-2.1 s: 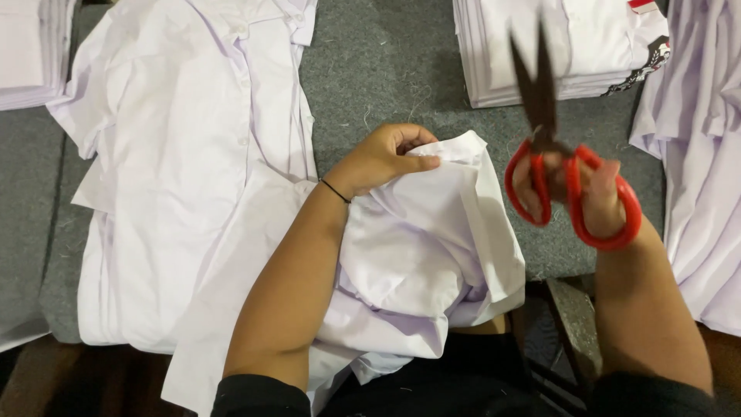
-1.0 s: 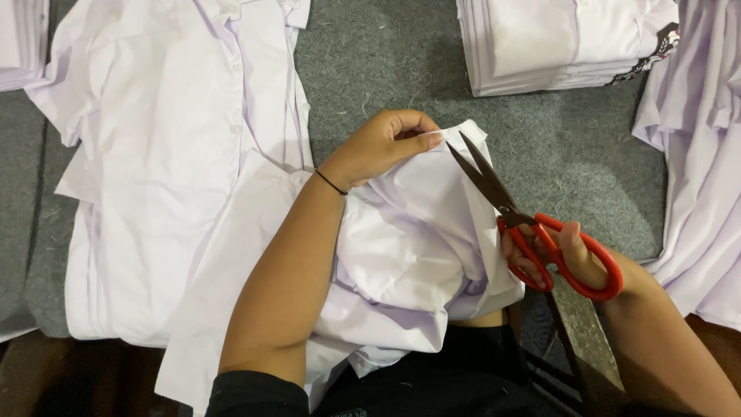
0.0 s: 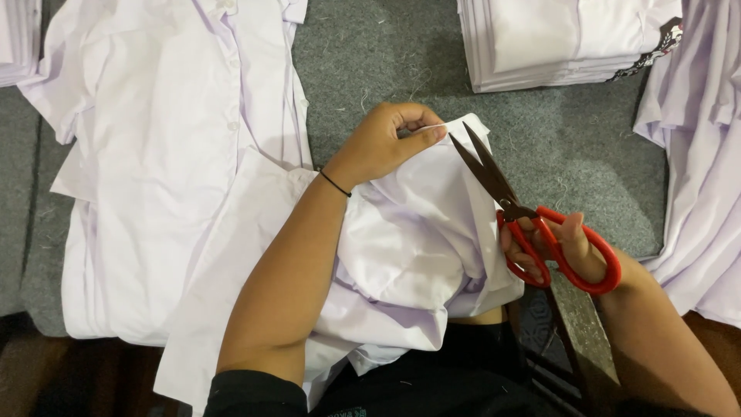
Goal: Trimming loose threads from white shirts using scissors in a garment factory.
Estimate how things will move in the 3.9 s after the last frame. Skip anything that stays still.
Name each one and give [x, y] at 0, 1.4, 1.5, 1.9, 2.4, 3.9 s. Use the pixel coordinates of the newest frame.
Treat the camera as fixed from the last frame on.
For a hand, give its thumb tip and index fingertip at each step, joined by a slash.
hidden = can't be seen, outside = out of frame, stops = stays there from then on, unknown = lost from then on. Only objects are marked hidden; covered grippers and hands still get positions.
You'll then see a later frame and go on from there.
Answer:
left hand: [445, 132]/[444, 142] [444, 125]/[439, 128] [445, 126]/[439, 128] [448, 129]/[443, 132] [448, 127]/[445, 128] [445, 124]/[445, 123]
right hand: [581, 217]/[529, 267] [586, 216]/[531, 273] [587, 217]/[523, 271] [595, 215]/[512, 264] [585, 217]/[501, 261] [547, 246]/[507, 252]

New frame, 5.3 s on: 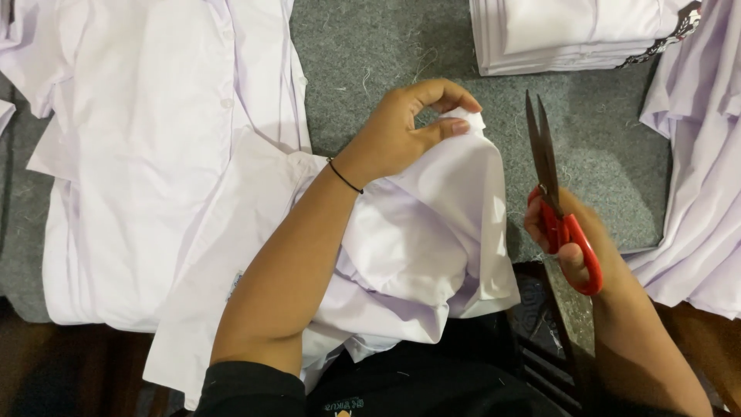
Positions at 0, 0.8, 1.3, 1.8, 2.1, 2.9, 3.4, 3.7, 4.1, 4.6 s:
red-handled scissors: [555, 206] [551, 204] [573, 167] [587, 169] [583, 169] [557, 162] stops
left hand: [467, 126]/[476, 112] [454, 102]/[465, 105] [459, 109]/[463, 111] [472, 125]/[463, 102] [468, 113]/[469, 106] [471, 120]/[473, 114] [465, 119]/[473, 113] [466, 121]/[474, 114] stops
right hand: [571, 253]/[530, 224] [549, 250]/[544, 221] [542, 233]/[607, 177] [552, 232]/[611, 183] [546, 233]/[621, 187] [518, 212]/[598, 167] [522, 208]/[603, 168] [530, 214]/[602, 169] [538, 221]/[598, 171] [531, 219]/[592, 170]

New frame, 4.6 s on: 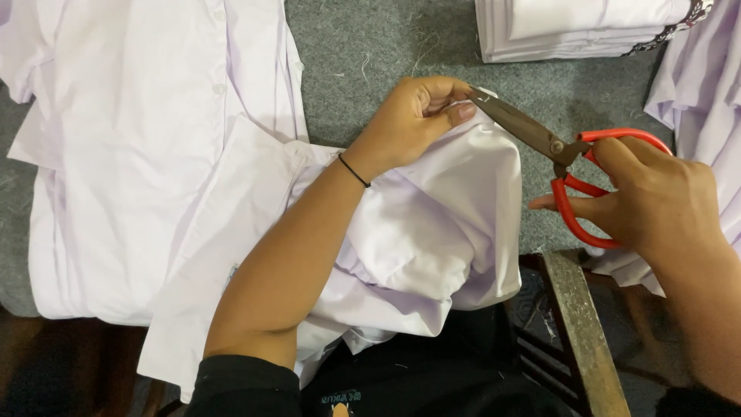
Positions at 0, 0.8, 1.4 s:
red-handled scissors: [564, 153] [596, 136] [579, 143]
white shirt: [384, 241] [385, 242] [401, 251]
left hand: [475, 111]/[481, 108] [478, 110]/[480, 101] [494, 114]/[488, 114]
right hand: [535, 212]/[600, 161] [571, 163]/[619, 162] [576, 171]/[608, 162]

